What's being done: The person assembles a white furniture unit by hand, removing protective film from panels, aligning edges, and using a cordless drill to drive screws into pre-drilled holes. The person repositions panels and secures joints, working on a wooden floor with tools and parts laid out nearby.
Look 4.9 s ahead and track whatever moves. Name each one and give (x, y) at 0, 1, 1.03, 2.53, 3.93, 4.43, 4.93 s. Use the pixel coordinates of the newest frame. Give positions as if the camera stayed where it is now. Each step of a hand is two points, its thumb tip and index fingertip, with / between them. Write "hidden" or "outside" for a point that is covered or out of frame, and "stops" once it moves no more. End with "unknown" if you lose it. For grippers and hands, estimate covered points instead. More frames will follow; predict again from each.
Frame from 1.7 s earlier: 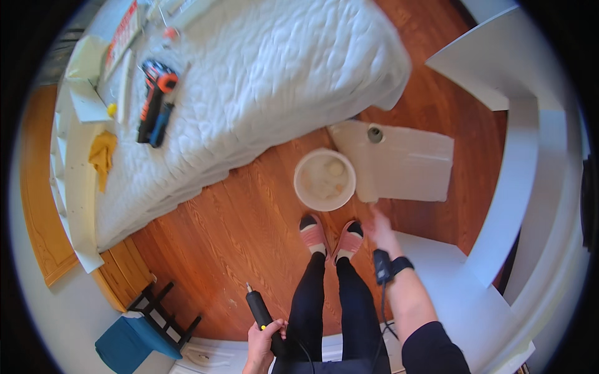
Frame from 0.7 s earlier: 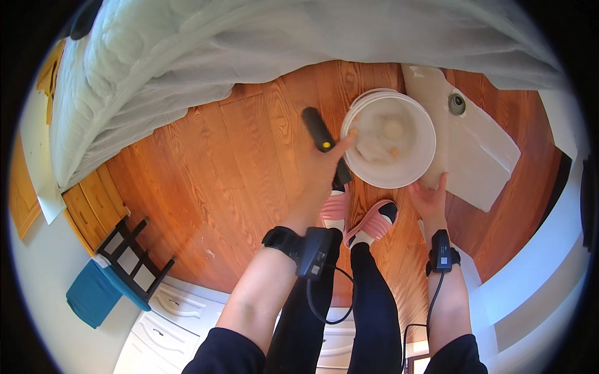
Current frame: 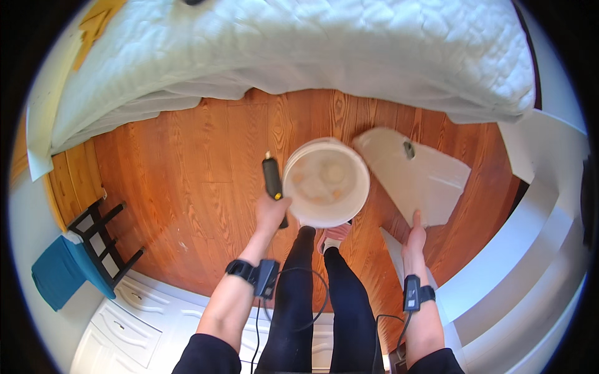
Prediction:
black electric screwdriver: (274, 189) (159, 360) (158, 361) (123, 358) (109, 300) (114, 311) (80, 260)
white plastic bucket: (326, 183) (143, 338) (140, 338) (110, 333) (99, 277) (99, 276) hidden
beige mat: (415, 178) (110, 310) (86, 310) (83, 256) (82, 238) stops
small round gray-green container: (409, 150) hidden hidden (69, 252) (83, 249) (82, 249) hidden
left hand: (287, 200)/(278, 191) (162, 359)/(161, 356) (159, 359)/(159, 357) (118, 352)/(123, 351) (103, 295)/(109, 293) (110, 304)/(112, 306) (69, 251)/(73, 249)

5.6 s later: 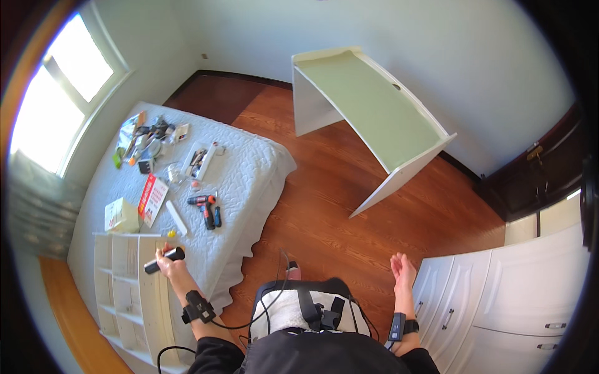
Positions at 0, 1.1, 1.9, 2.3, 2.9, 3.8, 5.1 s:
black electric screwdriver: (164, 260) (238, 107) (293, 59) (304, 71) (309, 72) (295, 55) (306, 78)
white desk with green top: (370, 114) (365, 120) (367, 119) (369, 110) (369, 110) (363, 111) (381, 133)
left hand: (156, 247)/(161, 249) (235, 109)/(234, 113) (290, 70)/(285, 69) (298, 85)/(293, 83) (302, 88)/(297, 87) (294, 66)/(287, 67) (308, 99)/(303, 103)
right hand: (405, 254)/(398, 254) (390, 194)/(396, 194) (414, 155)/(428, 156) (423, 150)/(438, 158) (392, 130)/(408, 130) (371, 184)/(365, 186) (439, 214)/(436, 212)

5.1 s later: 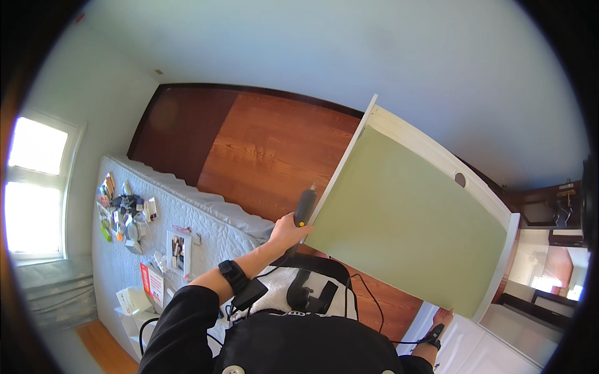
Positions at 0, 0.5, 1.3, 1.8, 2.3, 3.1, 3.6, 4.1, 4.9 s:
black electric screwdriver: (301, 215) (298, 219) (228, 262) (229, 286) (220, 283) stops
white desk with green top: (412, 220) (402, 220) (390, 218) (389, 204) (402, 202) (387, 210) (378, 218) (363, 220) (363, 216)
small metal screw: hidden hidden hidden hidden hidden (226, 254) (286, 238) (299, 235) (296, 238)
left hand: (310, 229)/(303, 224) (313, 239)/(310, 240) (246, 265)/(241, 269) (245, 289)/(237, 289) (221, 274)/(219, 273) (226, 254)/(226, 254) (285, 239)/(288, 239) (299, 236)/(304, 236) (295, 239)/(302, 238)
right hand: (453, 309)/(450, 303) (391, 271)/(375, 270) (351, 247)/(342, 249) (366, 231)/(361, 233) (388, 229)/(382, 234) (346, 233)/(342, 238) (330, 238)/(325, 239) (330, 241)/(324, 245) (329, 240)/(321, 243)

